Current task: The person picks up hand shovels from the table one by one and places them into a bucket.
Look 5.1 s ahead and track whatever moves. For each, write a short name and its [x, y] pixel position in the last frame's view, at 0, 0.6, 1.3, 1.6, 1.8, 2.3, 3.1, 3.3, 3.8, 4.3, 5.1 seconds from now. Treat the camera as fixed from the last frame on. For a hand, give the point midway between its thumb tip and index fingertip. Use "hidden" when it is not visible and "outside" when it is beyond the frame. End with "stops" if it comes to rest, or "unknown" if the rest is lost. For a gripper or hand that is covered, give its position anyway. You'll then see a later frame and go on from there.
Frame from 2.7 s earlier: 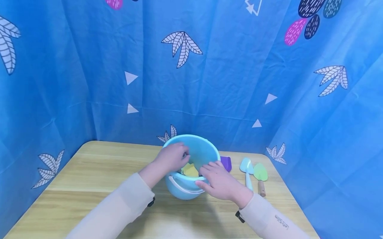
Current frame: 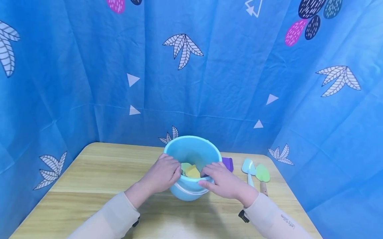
right hand: [198, 182] [202, 176] [210, 169] [215, 167] [218, 167] [223, 165] [225, 169] [226, 170] [225, 174] stops

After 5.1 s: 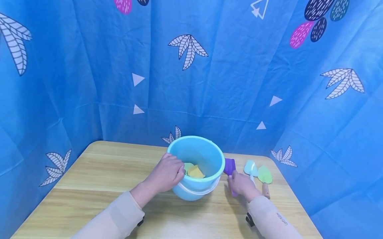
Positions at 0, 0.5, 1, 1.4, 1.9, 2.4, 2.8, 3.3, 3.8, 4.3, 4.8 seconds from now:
purple shovel with pink handle: [230, 173] [231, 174] [230, 173] [230, 173] [231, 173] [232, 174] [233, 174] [233, 174] [234, 174] [237, 174] [239, 170]
right hand: [229, 178] [229, 176] [230, 179] [231, 180] [232, 180] [234, 176] [235, 178] [235, 178] [236, 179] [241, 178] [242, 176]

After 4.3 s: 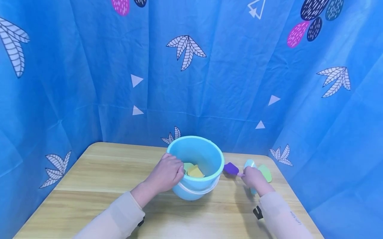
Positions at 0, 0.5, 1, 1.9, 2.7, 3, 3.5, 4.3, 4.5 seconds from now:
purple shovel with pink handle: [236, 173] [237, 169] [240, 164] [244, 153] [239, 147] [236, 146] [230, 148] [218, 153] [216, 155]
right hand: [240, 177] [241, 174] [245, 170] [247, 159] [243, 151] [240, 151] [235, 155] [224, 160] [222, 161]

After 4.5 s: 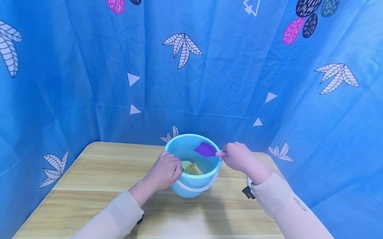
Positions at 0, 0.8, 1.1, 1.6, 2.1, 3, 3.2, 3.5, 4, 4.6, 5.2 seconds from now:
purple shovel with pink handle: [214, 153] [206, 156] [204, 156] [201, 157] [199, 159] [196, 160] [197, 161] [195, 162] [194, 164] stops
right hand: [220, 158] [210, 161] [207, 160] [203, 160] [201, 160] [198, 161] [197, 162] [196, 165] [194, 167] stops

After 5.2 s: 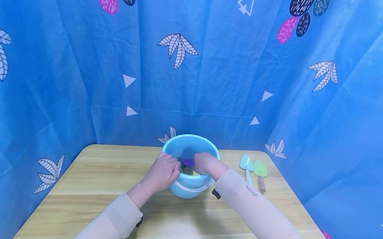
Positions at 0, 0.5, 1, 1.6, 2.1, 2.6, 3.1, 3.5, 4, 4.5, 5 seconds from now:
right hand: [192, 168] [195, 163] [198, 160] [206, 151] [216, 147] [225, 147] [231, 151] [234, 154] [238, 160] [242, 164] [243, 165]

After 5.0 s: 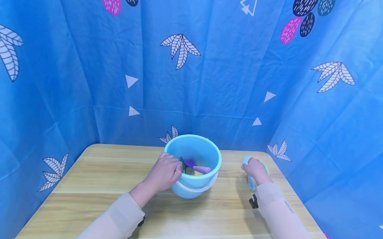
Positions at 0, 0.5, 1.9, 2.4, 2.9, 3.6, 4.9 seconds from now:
right hand: [244, 166] [246, 167] [245, 175] unknown

